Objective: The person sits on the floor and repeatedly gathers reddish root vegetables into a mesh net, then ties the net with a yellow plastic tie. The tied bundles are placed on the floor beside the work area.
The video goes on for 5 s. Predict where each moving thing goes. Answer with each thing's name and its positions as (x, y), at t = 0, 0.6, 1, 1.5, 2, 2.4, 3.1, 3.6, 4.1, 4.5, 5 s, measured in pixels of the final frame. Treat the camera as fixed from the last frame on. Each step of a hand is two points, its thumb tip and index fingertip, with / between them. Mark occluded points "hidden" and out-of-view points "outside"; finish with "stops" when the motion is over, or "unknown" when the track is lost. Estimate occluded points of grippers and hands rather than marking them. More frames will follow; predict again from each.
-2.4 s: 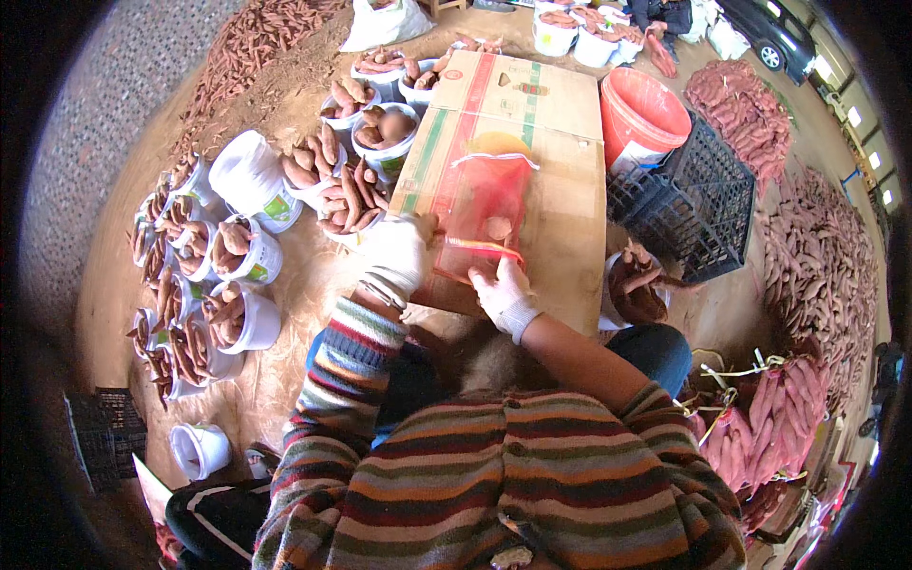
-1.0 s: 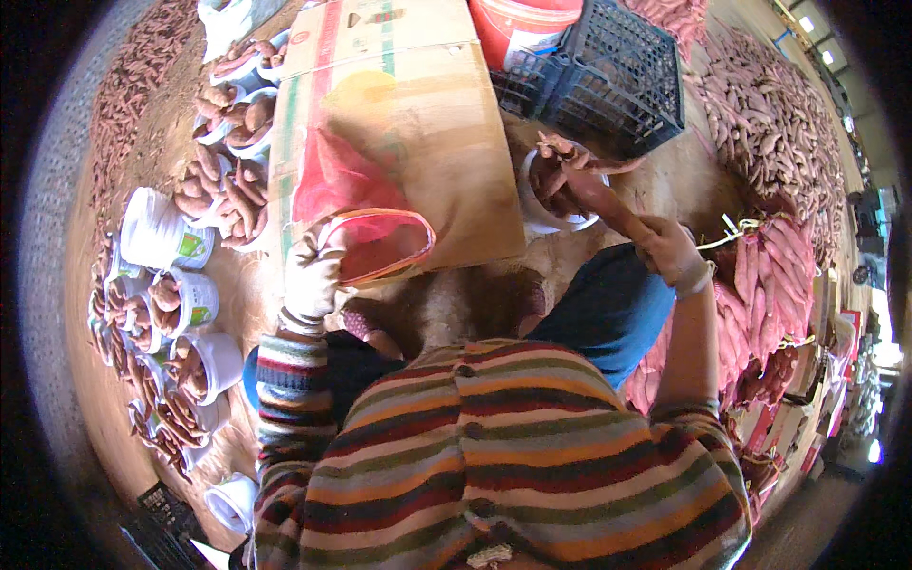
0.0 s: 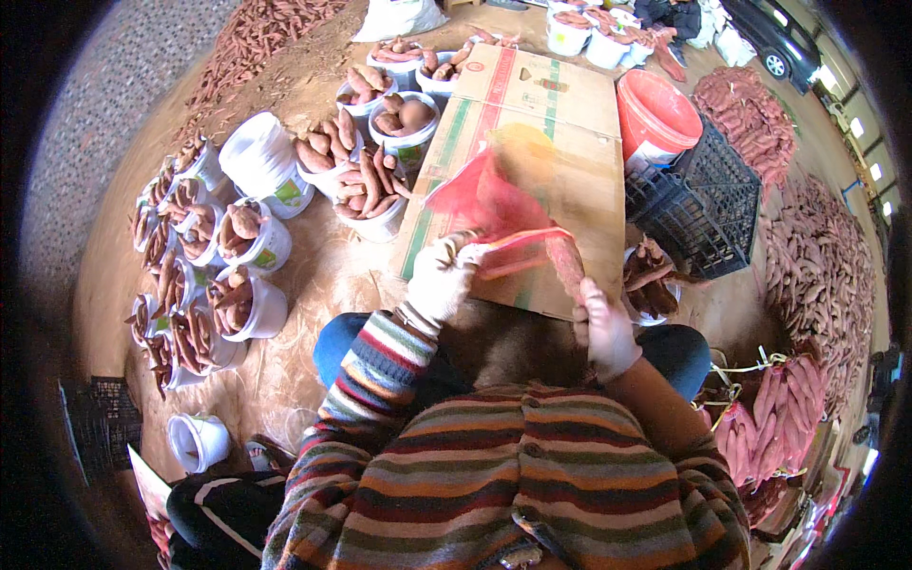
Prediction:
red mesh net bag: (496, 217) (476, 210) (471, 203) (487, 205) (495, 219) (503, 225) (506, 227) (509, 223) (485, 199) (476, 190) (498, 214)
reddish sweet potato: (569, 271) (494, 223) (500, 184) (515, 183) (520, 195) hidden hidden hidden hidden hidden hidden
reddish sweet potato: hidden hidden hidden hidden hidden hidden (670, 295) (599, 314) (475, 217) (449, 187) (467, 186)
left hand: (478, 250)/(479, 238) (499, 272)/(503, 259) (510, 286)/(494, 301) (466, 268)/(465, 283) (443, 237)/(452, 232) (469, 242)/(475, 249) (475, 235)/(480, 238) (491, 249)/(490, 247) (506, 248)/(502, 244) (498, 244)/(504, 250) (478, 234)/(487, 249)
right hand: (588, 279)/(579, 293) (516, 221)/(487, 218) (490, 211)/(499, 207) (488, 172)/(511, 149) (510, 271)/(533, 256) (607, 258)/(590, 249) (666, 311)/(670, 306) (623, 335)/(603, 325) (491, 215)/(480, 223) (466, 203)/(468, 201) (517, 322)/(511, 292)

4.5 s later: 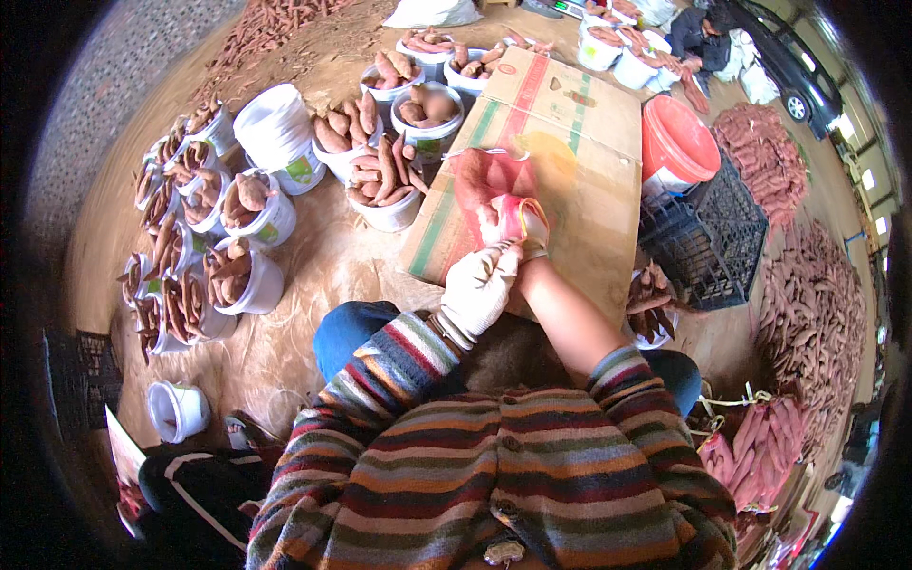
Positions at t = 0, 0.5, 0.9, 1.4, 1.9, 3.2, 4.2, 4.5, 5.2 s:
red mesh net bag: (497, 194) (519, 222) (524, 228) (514, 229) (515, 221) (528, 195) (531, 201) (540, 219) (544, 217)
reddish sweet potato: (473, 188) (492, 190) hidden hidden hidden hidden hidden hidden hidden
reddish sweet potato: hidden hidden hidden (700, 317) (556, 314) (551, 179) (565, 186) hidden hidden
left hand: (516, 252)/(520, 260) (496, 240)/(503, 256) (474, 204)/(481, 212) (495, 256)/(498, 249) (518, 243)/(522, 242) (557, 272)/(552, 257) (520, 241)/(520, 253) (519, 256)/(524, 244) (518, 199)/(527, 205)
right hand: (484, 206)/(486, 204) (523, 333)/(520, 302) (685, 306)/(705, 285) (703, 336)/(706, 342) (566, 338)/(541, 339) (566, 209)/(575, 226) (515, 282)/(512, 269) (664, 274)/(666, 273) (667, 283)/(650, 281)

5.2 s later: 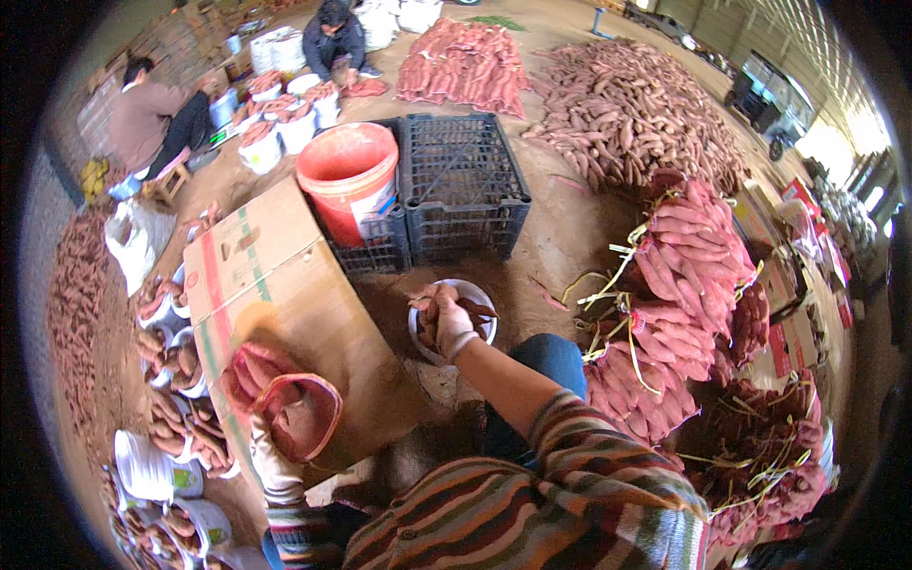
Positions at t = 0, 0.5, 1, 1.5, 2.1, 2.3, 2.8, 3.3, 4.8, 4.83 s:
red mesh net bag: (281, 396) (263, 406) (250, 402) (258, 398) (274, 403) (271, 399) (259, 405) (249, 394) stops
reddish sweet potato: (432, 302) (333, 448) (250, 392) (242, 384) stops
reddish sweet potato: hidden hidden hidden hidden (445, 326) (437, 324) (364, 407) (242, 404) (228, 370) (227, 370)
left hand: (249, 414)/(266, 400) (273, 429)/(281, 412) (281, 431)/(295, 430) (265, 441)/(288, 450) (260, 430)/(281, 419) (267, 424)/(288, 421) (266, 417)/(276, 401) (276, 425)/(290, 426) (301, 427)/(312, 430) (301, 427)/(312, 431)
right hand: (442, 287)/(428, 303) (371, 449)/(352, 450) (249, 388)/(238, 361) (315, 437)/(300, 423) (468, 343)/(467, 324) (464, 339)/(460, 331) (426, 383)/(414, 376) (290, 381)/(286, 376) (269, 331)/(273, 349) (268, 335)/(275, 345)

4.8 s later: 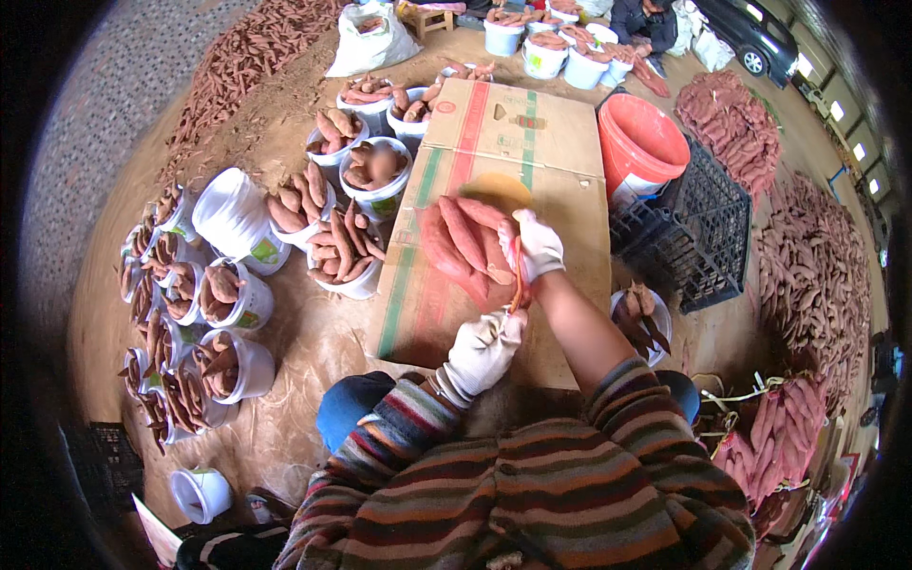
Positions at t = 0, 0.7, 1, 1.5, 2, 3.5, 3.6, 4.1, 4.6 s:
red mesh net bag: (472, 247) (471, 248) (482, 259) (513, 274) (501, 261) (477, 264) (479, 263) (470, 244) (466, 246)
reddish sweet potato: (484, 214) (499, 214) (519, 223) hidden hidden (493, 233) (493, 233) hidden hidden
reddish sweet potato: hidden hidden hidden (628, 305) (639, 313) (572, 352) (551, 341) (485, 228) (474, 221)
left hand: (515, 319)/(517, 330) (504, 315)/(505, 323) (482, 300)/(495, 289) (490, 291)/(505, 283) (504, 296)/(512, 286) (496, 301)/(508, 292) (504, 301)/(516, 292) (533, 314)/(527, 320) (529, 311)/(531, 318)
right hand: (512, 214)/(511, 227) (502, 203)/(503, 211) (497, 227)/(504, 214) (643, 296)/(655, 279) (644, 305)/(652, 297) (595, 378)/(589, 382) (566, 369)/(563, 369) (505, 238)/(499, 240) (488, 247)/(503, 242)

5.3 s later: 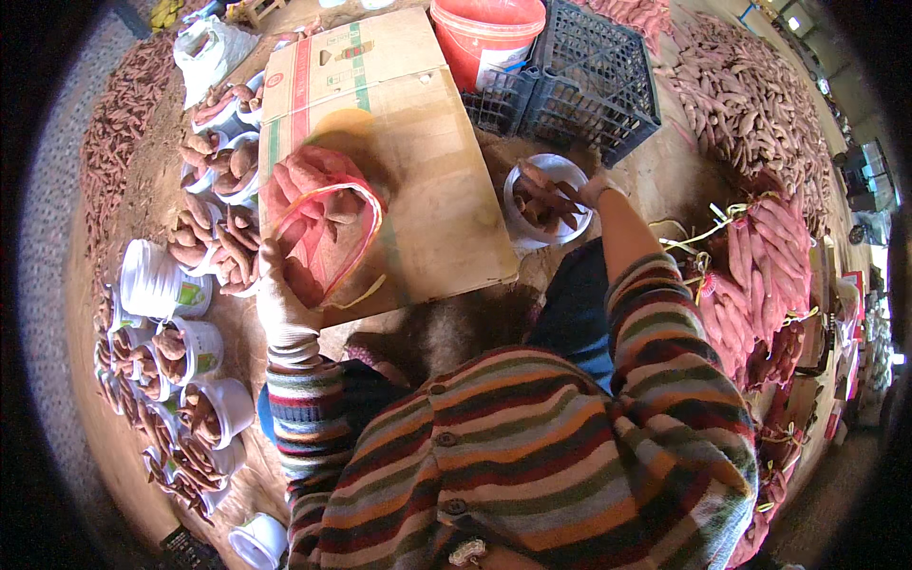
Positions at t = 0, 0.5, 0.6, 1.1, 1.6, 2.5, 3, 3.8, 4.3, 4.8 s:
red mesh net bag: (322, 221) (318, 207) (305, 209) (276, 224) (284, 226) (286, 212) (321, 228) (320, 229) (297, 226) (298, 226)
reddish sweet potato: (569, 191) (570, 157) (542, 171) (327, 198) (294, 200) hidden hidden hidden hidden hidden
reddish sweet potato: hidden hidden hidden hidden hidden hidden hidden (532, 185) (332, 216) (328, 223)
left hand: (265, 240)/(288, 229) (323, 244)/(324, 228) (331, 239)/(337, 219) (313, 227)/(316, 206) (354, 240)/(342, 215) (307, 257)/(328, 252) (265, 254)/(298, 240) (330, 264)/(322, 251) (356, 264)/(347, 244) (345, 275)/(356, 269)
right hand: (577, 196)/(585, 190) (580, 176)/(575, 181) (567, 203)/(558, 221) (336, 209)/(326, 218) (310, 231)/(293, 201) (325, 235)/(311, 214) (567, 180)/(569, 185) (570, 210)/(561, 214) (349, 248)/(355, 260) (312, 236)/(302, 244)

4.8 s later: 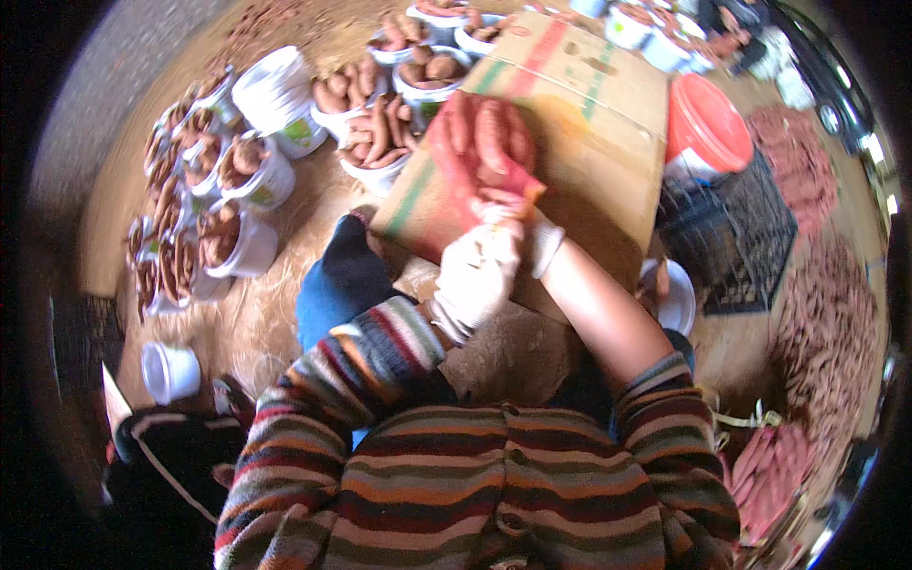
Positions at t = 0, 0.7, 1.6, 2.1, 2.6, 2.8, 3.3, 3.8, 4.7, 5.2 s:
red mesh net bag: (484, 157) (497, 187) (491, 183) (490, 182) (482, 167) (477, 165) (482, 156) (461, 149) (456, 146) (446, 148)
reddish sweet potato: hidden (665, 276) (677, 264) (594, 214) (526, 258) (554, 276) (541, 265) (519, 226) (487, 173) hidden
left hand: (509, 232)/(515, 235) (425, 180)/(452, 179) (463, 187)/(482, 193) (459, 188)/(481, 193) (478, 218)/(494, 202) (467, 199)/(474, 172) (514, 221)/(522, 194) (488, 194)/(499, 161) (456, 207)/(473, 198) (435, 193)/(460, 204)
right hand: (475, 176)/(463, 174) (684, 248)/(692, 229) (709, 210)/(714, 203) (591, 249)/(611, 226) (545, 269)/(528, 269) (581, 302)/(551, 297) (540, 277)/(529, 265) (483, 177)/(474, 170) (490, 160)/(484, 161) (474, 174)/(455, 180)

